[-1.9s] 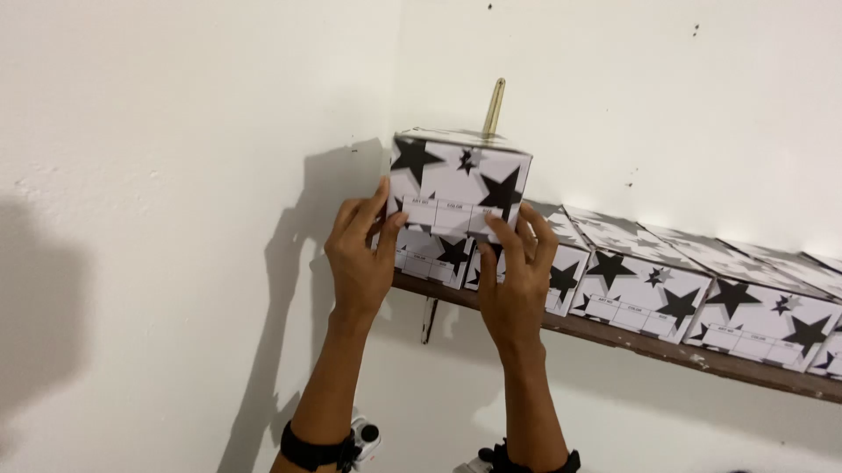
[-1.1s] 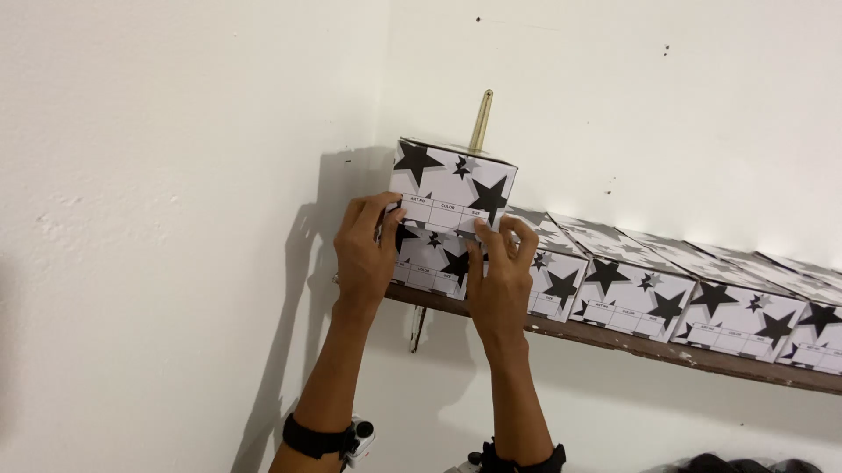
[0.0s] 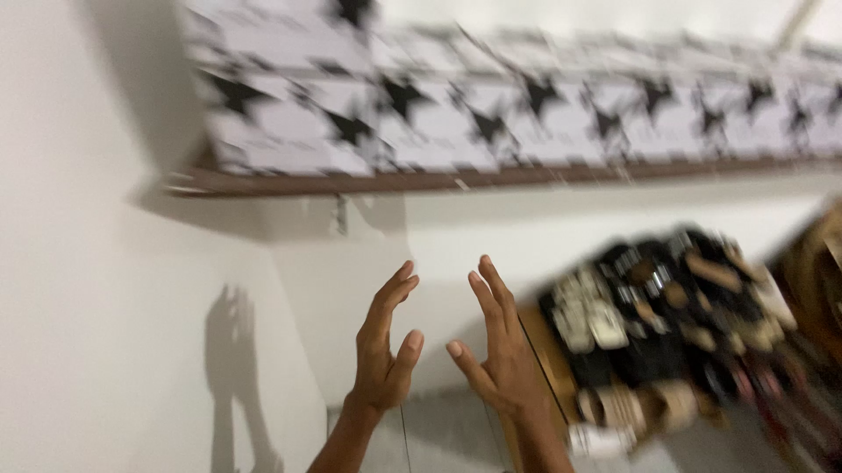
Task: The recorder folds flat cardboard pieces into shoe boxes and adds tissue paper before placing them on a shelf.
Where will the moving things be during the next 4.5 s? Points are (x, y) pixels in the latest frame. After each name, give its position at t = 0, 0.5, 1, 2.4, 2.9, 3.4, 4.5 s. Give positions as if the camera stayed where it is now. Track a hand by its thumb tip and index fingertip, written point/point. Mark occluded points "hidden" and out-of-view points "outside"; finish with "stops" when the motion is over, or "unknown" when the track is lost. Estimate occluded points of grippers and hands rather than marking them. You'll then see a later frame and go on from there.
left hand: (418, 328)/(413, 279) (603, 466)/(604, 418) outside outside outside outside outside
right hand: (450, 339)/(473, 276) outside outside outside outside outside outside

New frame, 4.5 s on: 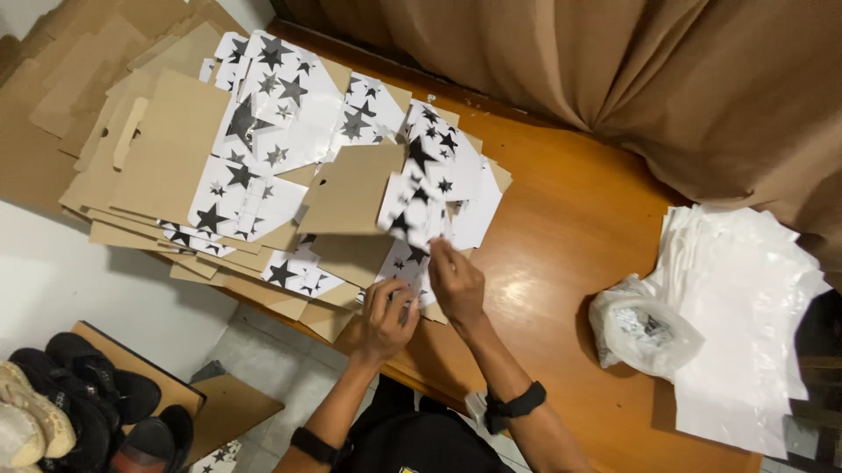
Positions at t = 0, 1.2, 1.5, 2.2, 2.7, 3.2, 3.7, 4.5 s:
foldable star-patterned cardboard shoe box: (401, 200) (502, 299) (535, 330) (532, 340) (504, 332) (509, 333) (507, 326) (503, 324)
left hand: (415, 303)/(410, 292) (481, 293)/(478, 283) (482, 308)/(483, 279) (485, 317)/(488, 287) (477, 320)/(477, 291) (484, 408)/(483, 315) (492, 393)/(484, 311) (497, 395)/(491, 311)
right hand: (435, 255)/(435, 240) (565, 361)/(568, 334) (622, 366)/(630, 359) (602, 353)/(623, 331) (546, 326)/(561, 291) (548, 306)/(586, 268) (509, 308)/(541, 273) (501, 340)/(546, 290)

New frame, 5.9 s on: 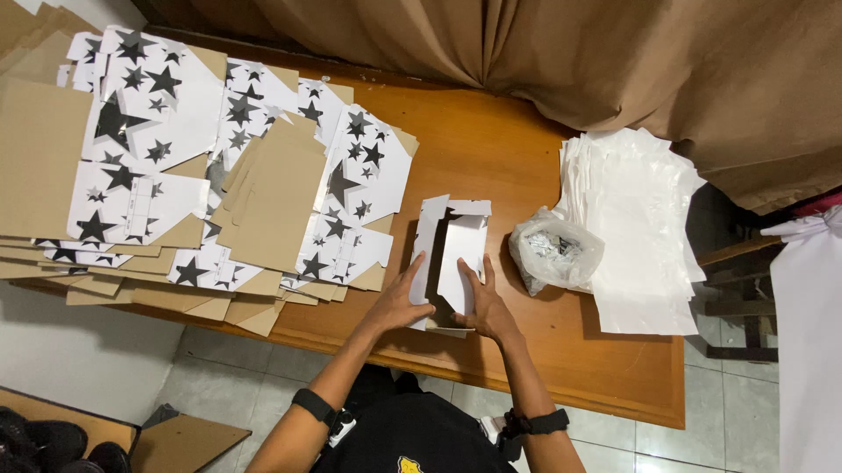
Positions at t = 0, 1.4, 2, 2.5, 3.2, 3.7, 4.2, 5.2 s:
foldable star-patterned cardboard shoe box: (447, 265) (437, 265) (441, 270) (441, 271) (445, 276) (439, 275) (438, 283) (435, 289)
left hand: (433, 312)/(423, 253) (437, 315)/(417, 256) (439, 285)/(417, 252) (441, 290)/(419, 252) (443, 294)/(424, 254) (440, 295)/(419, 256) (437, 300)/(415, 257) (429, 306)/(413, 262)
right hand: (453, 324)/(461, 261) (436, 340)/(442, 268) (444, 360)/(449, 292) (454, 322)/(456, 302) (457, 313)/(462, 303) (449, 313)/(455, 302) (440, 315)/(470, 281) (457, 264)/(443, 252)

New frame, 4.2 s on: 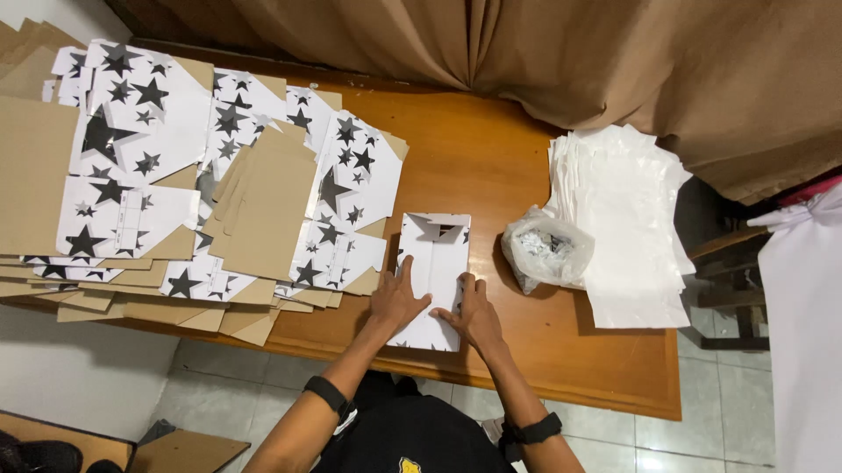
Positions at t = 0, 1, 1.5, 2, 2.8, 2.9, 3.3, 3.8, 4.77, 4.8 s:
foldable star-patterned cardboard shoe box: (430, 281) (427, 288) (427, 288) (426, 290) (440, 265) (442, 264) (444, 271) (449, 270) (445, 253) (445, 252)
left hand: (430, 299)/(407, 256) (422, 304)/(404, 261) (420, 305)/(404, 262) (425, 305)/(405, 264) (446, 286)/(398, 255) (438, 279)/(402, 252) (423, 204)/(396, 193) (413, 235)/(389, 238) (399, 311)/(375, 285) (401, 312)/(376, 288)
right hand: (433, 313)/(461, 279) (448, 262)/(434, 250) (447, 271)/(442, 264) (445, 271)/(470, 237) (491, 282)/(498, 280) (493, 283)/(503, 280) (490, 291)/(504, 288) (497, 292)/(519, 271) (484, 307)/(510, 292) (484, 308)/(509, 294)

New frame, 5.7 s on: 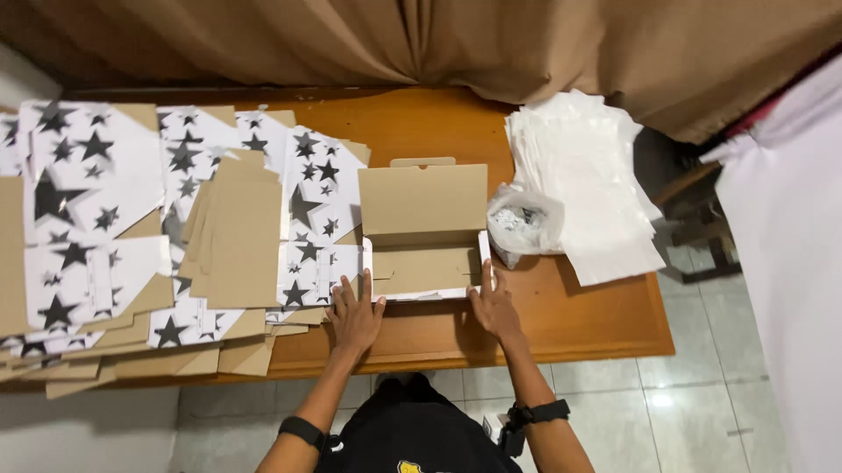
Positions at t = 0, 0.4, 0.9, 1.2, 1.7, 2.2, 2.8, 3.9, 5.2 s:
foldable star-patterned cardboard shoe box: (424, 244) (431, 211) stops
white tissue paper sheet: (599, 200) (599, 200) (599, 200) (599, 200) (598, 210) (627, 205) (506, 245) (431, 259) (431, 260)
left hand: (383, 298)/(369, 274) (432, 292)/(419, 253) (545, 293)/(537, 262) (577, 284)/(575, 262) (584, 277)/(587, 269) (592, 276)/(595, 239) (442, 258)/(442, 240) (369, 266)/(357, 263) (404, 278)/(408, 247)
right hand: (470, 290)/(491, 262) (504, 308)/(529, 277) (573, 305)/(590, 284) (612, 287)/(623, 267) (601, 296)/(598, 275) (611, 259)/(613, 261) (462, 255)/(476, 225) (494, 267)/(510, 256) (454, 271)/(442, 241)

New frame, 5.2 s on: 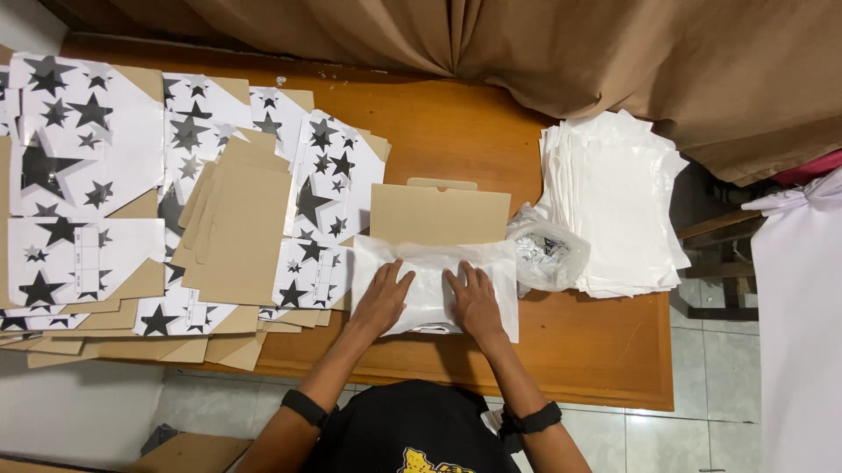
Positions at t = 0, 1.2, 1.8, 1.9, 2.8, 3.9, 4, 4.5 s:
foldable star-patterned cardboard shoe box: (438, 239) (438, 239) (438, 239) (438, 239) (438, 239) (438, 239) (438, 239) (412, 265)
white tissue paper sheet: (433, 286) (431, 306) (392, 299) stops
small silica gel packet: hidden hidden hidden hidden hidden (442, 284) (428, 292) (412, 296)
left hand: (402, 303)/(410, 271) (391, 319)/(413, 279) (488, 297)/(487, 275) (499, 297)/(501, 274) (514, 273)/(510, 262) (433, 291)/(427, 269) (426, 293)/(423, 275) (354, 247)/(331, 223)
right hand: (455, 303)/(447, 270) (455, 319)/(451, 282) (520, 305)/(522, 289) (532, 305)/(533, 288) (530, 261)/(524, 242) (456, 282)/(454, 276) (436, 292)/(435, 287) (474, 255)/(496, 234)

